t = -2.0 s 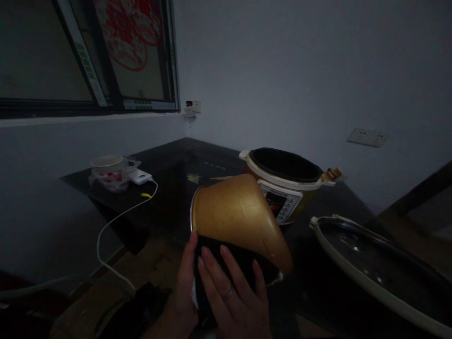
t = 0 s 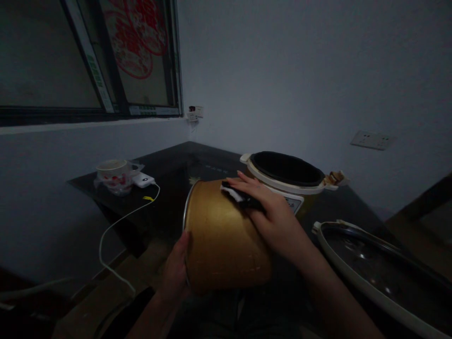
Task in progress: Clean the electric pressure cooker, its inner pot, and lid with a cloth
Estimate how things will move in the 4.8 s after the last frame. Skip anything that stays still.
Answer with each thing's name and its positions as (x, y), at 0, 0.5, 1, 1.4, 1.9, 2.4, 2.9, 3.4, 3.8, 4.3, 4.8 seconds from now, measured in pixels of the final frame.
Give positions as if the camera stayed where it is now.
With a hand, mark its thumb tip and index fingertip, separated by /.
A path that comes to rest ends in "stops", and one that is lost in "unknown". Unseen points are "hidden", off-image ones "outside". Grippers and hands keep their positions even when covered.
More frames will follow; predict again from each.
gold inner pot: (226, 235) (231, 246) (254, 249) (255, 247) (252, 259) (249, 258) (258, 247) (258, 244) (251, 256) (247, 255) (243, 263)
black and white cloth: (242, 196) (252, 225) (256, 269) (257, 264) (257, 196) (254, 222) (258, 259) (256, 258) (260, 207) (276, 196) (257, 229)
left hand: (193, 232)/(194, 222) (199, 223)/(212, 231) (210, 236)/(222, 247) (208, 251)/(224, 240) (203, 247)/(222, 248) (212, 235)/(225, 242) (210, 233)/(226, 238) (210, 237)/(228, 234) (219, 237)/(224, 240) (208, 236)/(213, 231) (213, 235)/(217, 233)
right hand: (252, 205)/(225, 185) (259, 236)/(230, 214) (230, 297)/(212, 269) (248, 273)/(221, 245) (258, 199)/(243, 191) (256, 236)/(231, 206) (233, 279)/(217, 249) (245, 278)/(224, 249) (264, 218)/(244, 194) (273, 196)/(264, 192) (254, 245)/(240, 211)

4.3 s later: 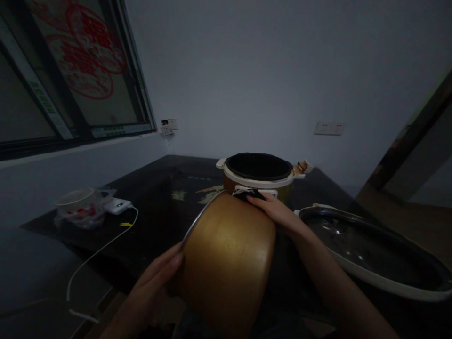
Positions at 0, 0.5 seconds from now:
gold inner pot: (227, 260) (223, 269)
black and white cloth: (249, 195) (228, 233)
right hand: (245, 196)/(238, 194) (226, 250)/(210, 218)

